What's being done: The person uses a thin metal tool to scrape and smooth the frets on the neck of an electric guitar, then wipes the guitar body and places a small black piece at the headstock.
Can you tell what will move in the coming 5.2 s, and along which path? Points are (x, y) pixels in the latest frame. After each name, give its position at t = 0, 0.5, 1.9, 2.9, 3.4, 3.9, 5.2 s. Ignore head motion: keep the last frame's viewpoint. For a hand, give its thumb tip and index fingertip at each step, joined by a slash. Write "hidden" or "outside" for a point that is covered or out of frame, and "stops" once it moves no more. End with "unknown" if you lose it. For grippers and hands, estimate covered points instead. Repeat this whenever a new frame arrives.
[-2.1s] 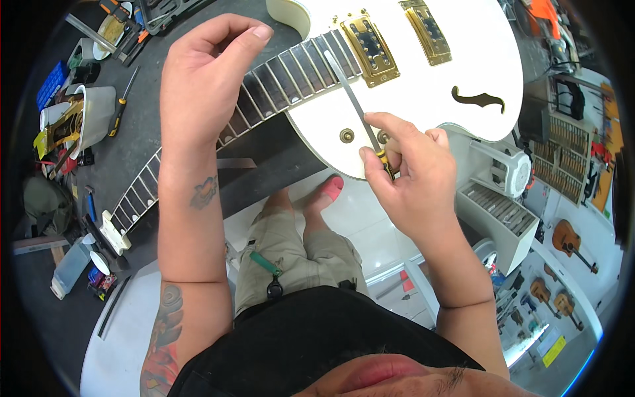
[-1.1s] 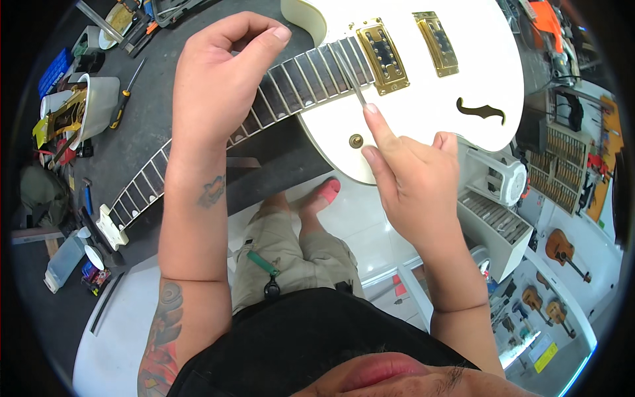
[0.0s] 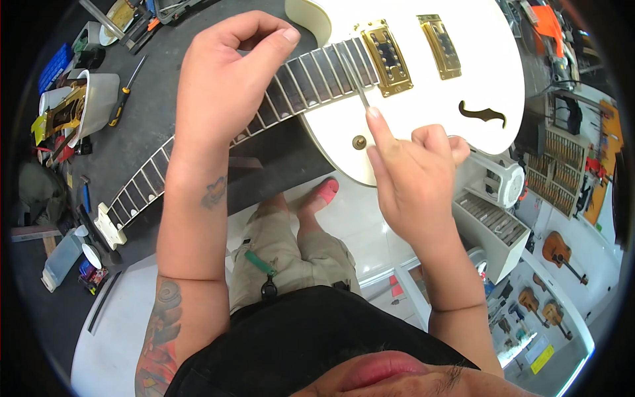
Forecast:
thin metal file with yellow-black handle: (365, 102) (336, 121) (315, 41) (324, 41) (326, 45) (326, 39) (331, 61)
left hand: (293, 32)/(290, 35) (312, 118)/(322, 111) (288, 21)/(315, 23) (292, 15)/(324, 19) (296, 16)/(332, 27) (297, 14)/(335, 26) (296, 22)/(336, 34)
right hand: (371, 147)/(364, 107) (326, 169)/(354, 130) (453, 23)/(467, 32) (456, 22)/(468, 34) (459, 20)/(468, 34) (456, 20)/(468, 32) (447, 21)/(470, 32)

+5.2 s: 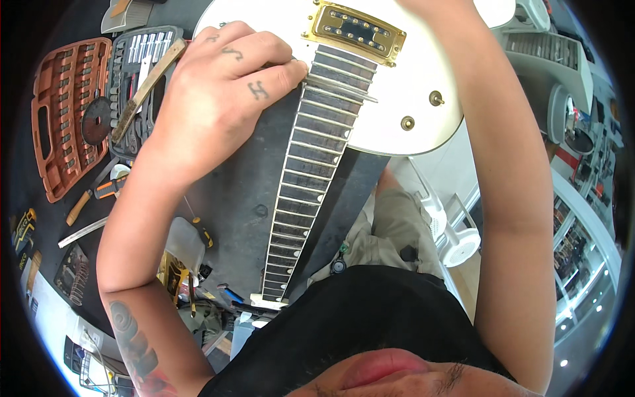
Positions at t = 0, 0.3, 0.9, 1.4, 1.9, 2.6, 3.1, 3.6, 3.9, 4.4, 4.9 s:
thin metal file with yellow-black handle: (317, 82) (320, 82) (324, 82) (296, 78) (299, 80) (283, 77) (283, 74) (278, 65) (302, 78) (285, 78) (318, 82)
left hand: (254, 82)/(293, 61) (253, 83)/(295, 61) (257, 82)/(303, 59) (242, 89)/(287, 63) (242, 90)/(287, 64) (233, 84)/(269, 57) (231, 80)/(263, 58) (238, 79)/(248, 61) (253, 84)/(282, 61) (247, 89)/(277, 68) (254, 88)/(293, 68)

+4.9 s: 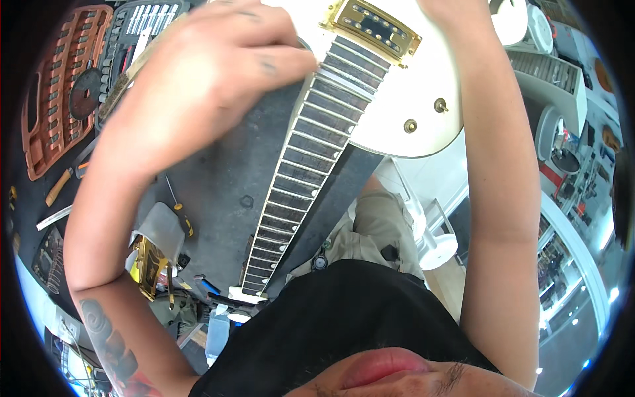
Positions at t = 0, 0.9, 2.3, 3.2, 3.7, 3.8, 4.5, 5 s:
thin metal file with yellow-black handle: (327, 73) (284, 48) (289, 85) (349, 98) (301, 87) (347, 102) hidden hidden
left hand: (258, 72)/(305, 55) (206, 57)/(240, 40) (231, 79)/(270, 65) (252, 91)/(297, 78) (225, 87)/(263, 72) (251, 89)/(289, 78) (177, 135)/(181, 127) (288, 212)/(267, 194)
right hand: outside outside outside outside outside outside (460, 150)/(465, 135) (479, 175)/(475, 163)

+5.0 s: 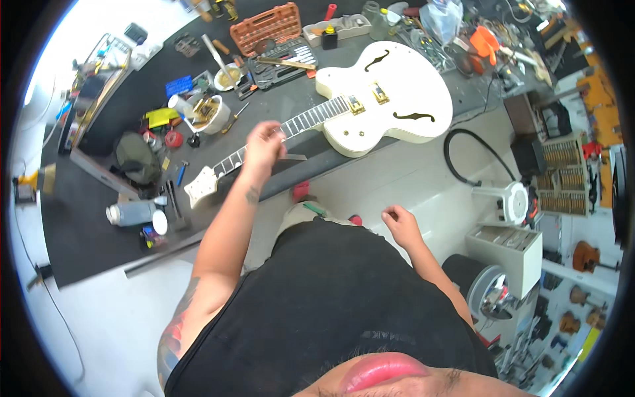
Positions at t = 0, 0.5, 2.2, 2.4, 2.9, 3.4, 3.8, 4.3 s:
thin metal file with yellow-black handle: hidden (250, 209) (269, 193) (271, 160) (278, 105) (250, 108) stops
thin dark scraper blade: (295, 157) (295, 157) (295, 157) (295, 157) (295, 157) (295, 157) (291, 156) (289, 168)
left hand: (283, 138)/(282, 129) (256, 220)/(255, 220) (271, 197)/(268, 196) (230, 172)/(231, 167) (271, 113)/(273, 107) (229, 115)/(225, 124) (228, 200)/(226, 199) (214, 146)/(216, 145)
right hand: (383, 215)/(384, 212) (374, 221)/(377, 220) (349, 189)/(354, 192) (361, 198)/(369, 205) (373, 270)/(378, 276) (391, 224)/(397, 227) (299, 162)/(304, 155) (291, 174)/(299, 170)

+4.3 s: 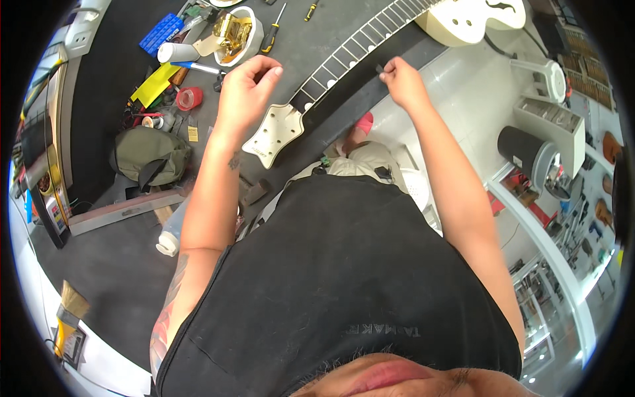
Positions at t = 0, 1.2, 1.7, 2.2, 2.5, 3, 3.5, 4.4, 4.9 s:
thin dark scraper blade: (381, 70) (309, 99) (291, 107) (294, 98) (286, 108) (294, 98) (309, 126) (333, 175) (316, 180)
yellow-black torch lighter: (224, 223) (224, 223) (224, 223) (224, 223) (224, 223) (224, 223) (224, 223) (224, 205) (189, 130)
left hand: (283, 73)/(281, 71) (295, 87)/(302, 83) (287, 92)/(293, 89) (290, 84)/(296, 81) (282, 88)/(288, 85) (292, 83)/(297, 79) (254, 108)/(258, 100) (222, 216)/(216, 212) (185, 133)/(180, 128)
right hand: (381, 76)/(387, 70) (314, 102)/(316, 96) (306, 108)/(307, 105) (311, 97)/(313, 94) (303, 104)/(302, 101) (310, 98)/(312, 95) (297, 124)/(297, 120) (353, 161)/(354, 156) (342, 164)/(343, 160)

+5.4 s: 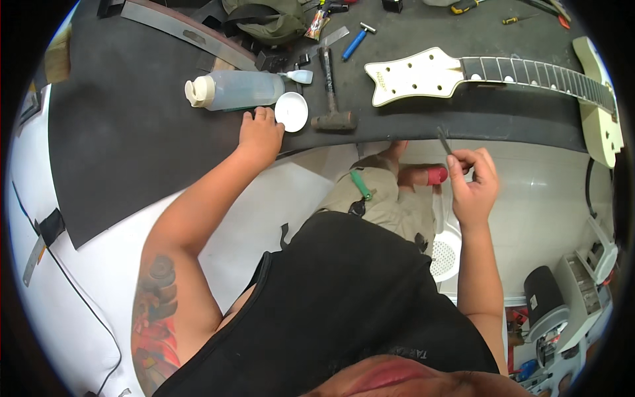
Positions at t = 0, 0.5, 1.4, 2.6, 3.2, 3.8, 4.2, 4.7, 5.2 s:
thin dark scraper blade: (444, 142) (464, 166) (471, 163) (473, 127) (471, 84) (482, 69) (482, 68) (472, 66) (461, 66)
small black bottle with orange label: hidden hidden (373, 0) outside outside outside stops
left hand: (274, 141)/(273, 129) (270, 150)/(258, 142) (353, 5)/outside outside outside (471, 59)/(483, 60) (469, 54)/(484, 59) (459, 53)/(472, 57) (451, 51)/(466, 57)
right hand: (453, 159)/(457, 156) (471, 184)/(475, 179) (471, 181)/(476, 179) (472, 143)/(476, 142) (473, 102)/(477, 100) (477, 82)/(482, 78) (477, 81)/(483, 77) (470, 80)/(476, 74) (459, 78)/(465, 76)

